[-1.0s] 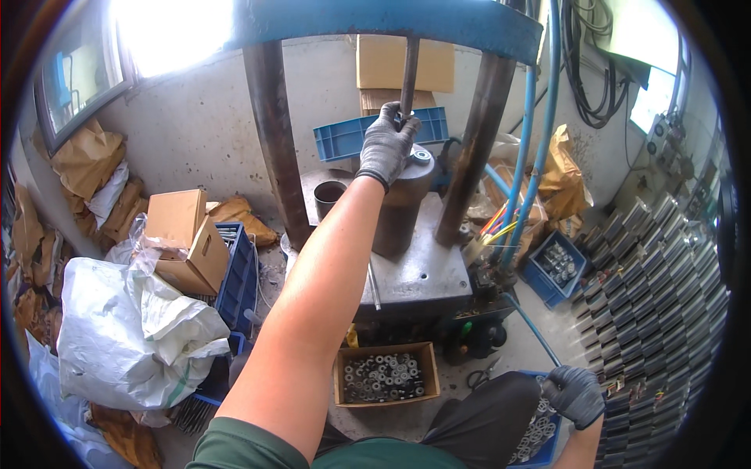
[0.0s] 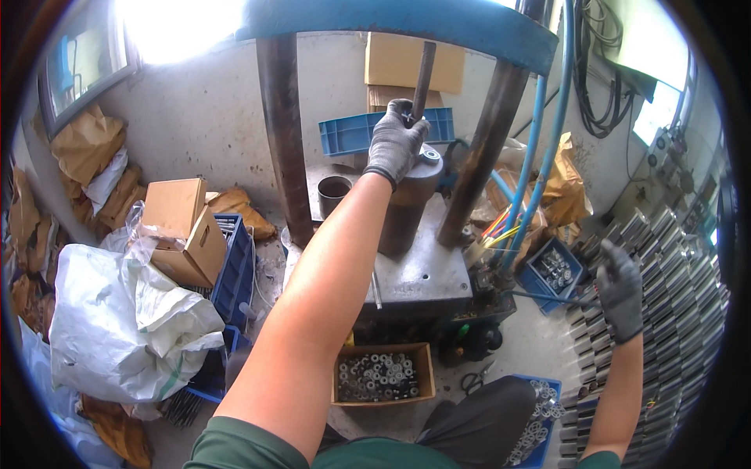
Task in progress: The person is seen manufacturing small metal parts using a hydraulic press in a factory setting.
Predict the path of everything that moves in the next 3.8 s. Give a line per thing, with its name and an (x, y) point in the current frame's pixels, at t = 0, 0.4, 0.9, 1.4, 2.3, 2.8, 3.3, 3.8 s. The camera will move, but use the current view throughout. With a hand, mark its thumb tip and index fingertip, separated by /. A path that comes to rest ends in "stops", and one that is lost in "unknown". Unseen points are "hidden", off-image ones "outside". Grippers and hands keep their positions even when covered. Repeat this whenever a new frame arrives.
blue press control lever: (555, 300) (535, 339) (536, 338) (537, 331) (561, 276) (562, 276) (553, 321) (573, 321)
left hand: (426, 123)/(414, 113) (412, 114)/(415, 114) (410, 113)/(416, 112) (406, 117)/(415, 116) (406, 118)/(416, 114) (405, 106)/(410, 105) (410, 110)/(410, 109) (419, 105)/(425, 100)
right hand: (605, 270)/(602, 250) (545, 395)/(543, 383) (546, 396)/(544, 388) (555, 381)/(554, 369) (606, 208)/(606, 201) (609, 219)/(605, 209) (588, 326)/(586, 311) (420, 375)/(416, 370)

